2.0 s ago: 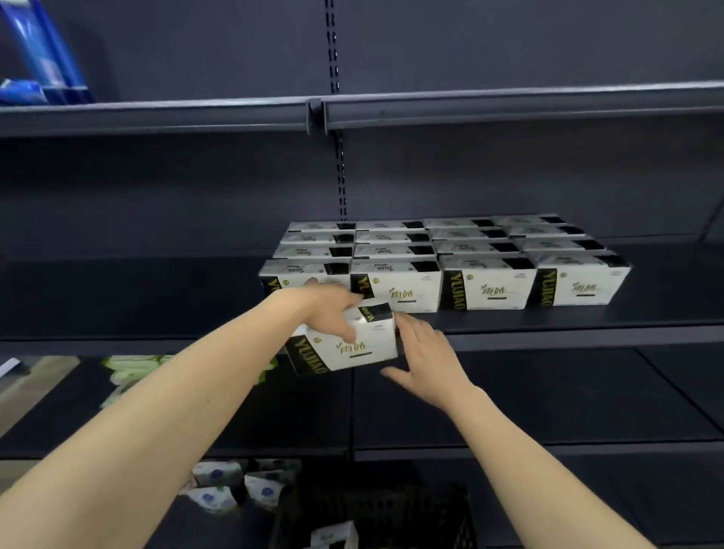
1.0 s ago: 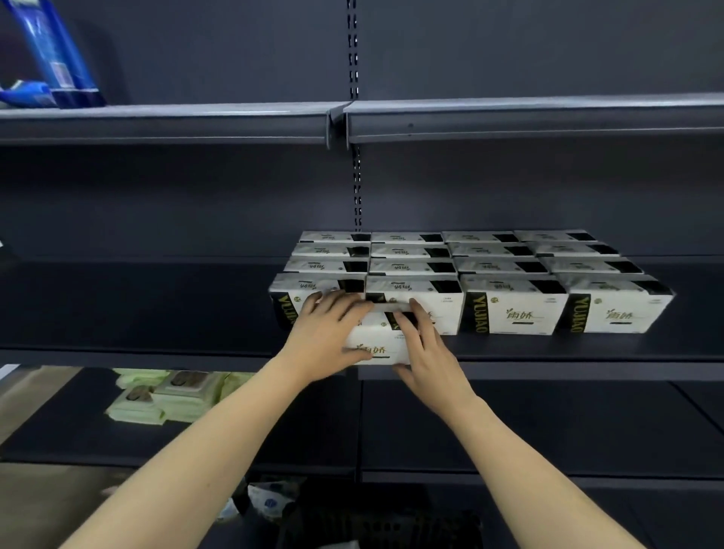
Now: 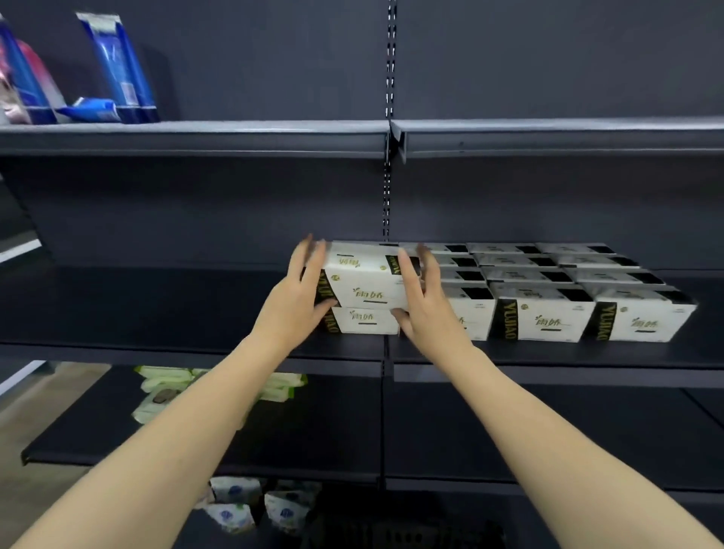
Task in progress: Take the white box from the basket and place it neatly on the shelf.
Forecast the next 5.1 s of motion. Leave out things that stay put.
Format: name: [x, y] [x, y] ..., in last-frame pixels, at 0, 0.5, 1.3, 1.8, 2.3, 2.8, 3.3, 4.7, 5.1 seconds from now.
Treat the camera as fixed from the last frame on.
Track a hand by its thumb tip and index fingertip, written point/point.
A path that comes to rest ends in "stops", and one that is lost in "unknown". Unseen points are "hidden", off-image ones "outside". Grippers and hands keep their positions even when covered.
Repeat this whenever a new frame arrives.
white tissue box with black and gold label: [364, 275] [369, 257] [367, 230] stops
left hand: [333, 304]/[322, 243] [338, 266]/[338, 225] [340, 240]/[346, 204] [335, 238]/[341, 202] [336, 239]/[342, 202] [340, 243]/[340, 195] [366, 265]/[355, 230] outside outside
right hand: [394, 313]/[396, 253] [396, 272]/[394, 232] [395, 241]/[393, 204] [389, 239]/[387, 202] [392, 241]/[387, 202] [402, 244]/[397, 204] [387, 274]/[399, 245] outside outside

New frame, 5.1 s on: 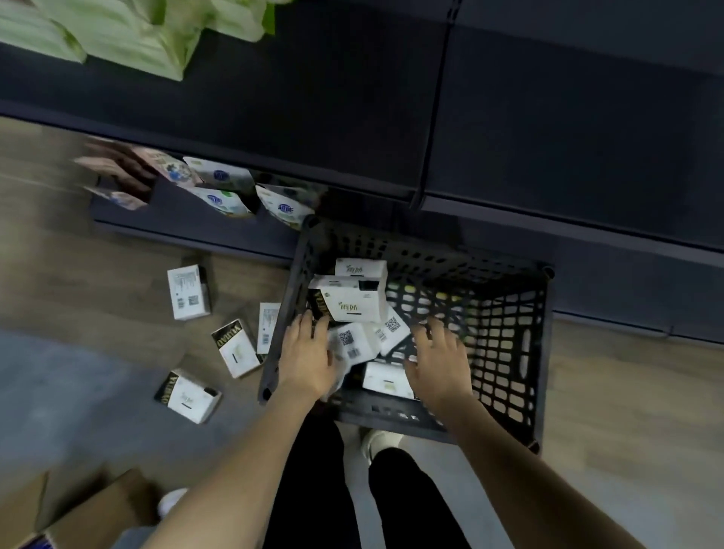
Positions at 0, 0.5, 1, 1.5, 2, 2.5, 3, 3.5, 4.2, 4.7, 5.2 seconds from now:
white tissue box with black and gold label: [347, 299] [347, 299] [354, 299] [353, 307] [355, 316] [361, 246] [441, 82] hidden hidden hidden hidden
left hand: [332, 345]/[322, 306] [340, 322]/[339, 278] [347, 321]/[352, 267] [345, 328]/[351, 273] [348, 344]/[351, 271] [345, 285]/[360, 166] [350, 277]/outside unknown
right hand: [406, 353]/[414, 323] [401, 351]/[405, 317] [401, 353]/[406, 320] [412, 352]/[412, 317] [405, 412]/[411, 317] [425, 360]/[443, 230] [496, 284]/[590, 3] unknown

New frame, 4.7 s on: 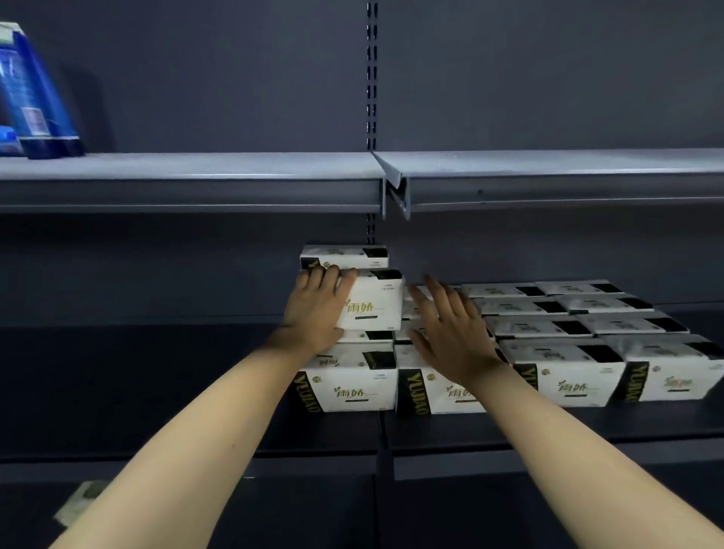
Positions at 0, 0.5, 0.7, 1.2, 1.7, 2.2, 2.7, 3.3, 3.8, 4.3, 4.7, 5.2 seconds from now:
white tissue box with black and gold label: [353, 299] [351, 304] [350, 301] [349, 291] [350, 286] [346, 273] stops
left hand: [342, 326]/[353, 264] [350, 323]/[349, 262] [339, 313]/[345, 261] [337, 299]/[343, 254] [345, 298]/[344, 247] [357, 347]/[339, 300] [346, 515]/[330, 456] outside outside outside outside outside
right hand: [412, 330]/[420, 291] [382, 340]/[381, 282] [378, 338]/[376, 280] [371, 301]/[368, 255] [371, 297]/[369, 250] [385, 361]/[397, 314] [396, 492]/[402, 441] outside outside outside outside outside

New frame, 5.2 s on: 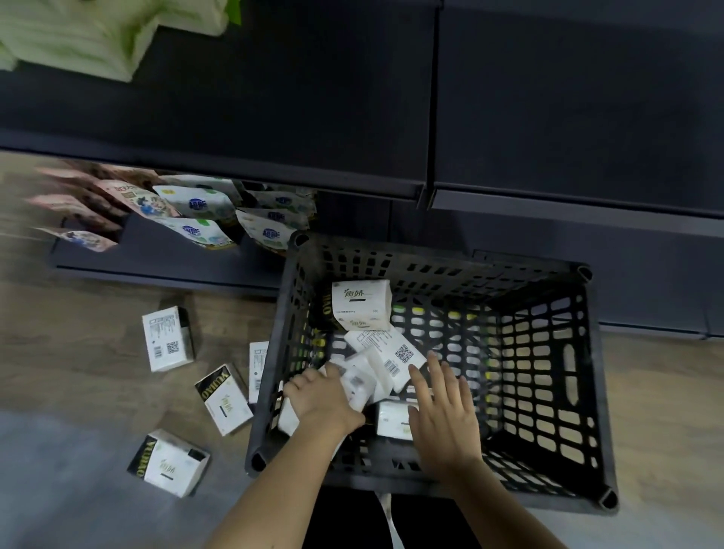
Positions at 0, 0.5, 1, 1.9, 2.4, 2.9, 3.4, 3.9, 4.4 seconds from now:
white tissue box with black and gold label: [328, 396] [341, 371] [397, 194] hidden hidden hidden hidden hidden hidden
left hand: [357, 417]/[324, 360] [378, 398]/[347, 301] [372, 382]/[317, 151] unknown
right hand: [414, 421]/[417, 371] [450, 390]/[460, 326] [589, 342]/[637, 214] unknown

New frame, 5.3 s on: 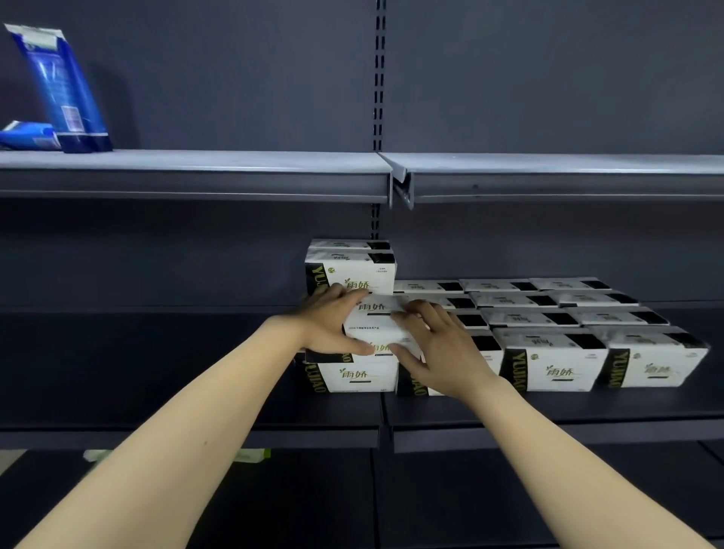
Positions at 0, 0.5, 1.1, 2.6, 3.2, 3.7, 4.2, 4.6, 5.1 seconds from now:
white tissue box with black and gold label: [371, 325] [356, 298] [353, 297] stops
left hand: [373, 347]/[371, 283] [353, 342]/[347, 265] [337, 317]/[343, 271] [344, 366]/[338, 323] outside outside outside outside outside
right hand: [392, 343]/[396, 316] [378, 318]/[397, 266] [380, 315]/[384, 270] [377, 368]/[387, 325] outside/[429, 531] outside outside outside outside

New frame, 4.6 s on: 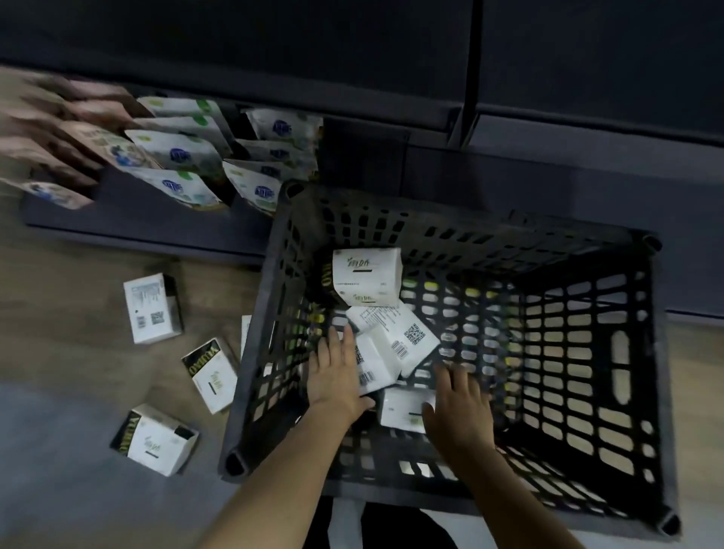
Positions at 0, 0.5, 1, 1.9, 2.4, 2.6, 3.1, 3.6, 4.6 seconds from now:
white tissue box with black and gold label: [364, 364] [357, 364] [376, 351] hidden hidden hidden hidden hidden hidden
left hand: [373, 396]/[341, 320] [366, 385]/[346, 314] [408, 379]/[383, 272] unknown
right hand: [423, 398]/[436, 358] [415, 385]/[421, 349] [430, 426]/[455, 384] unknown

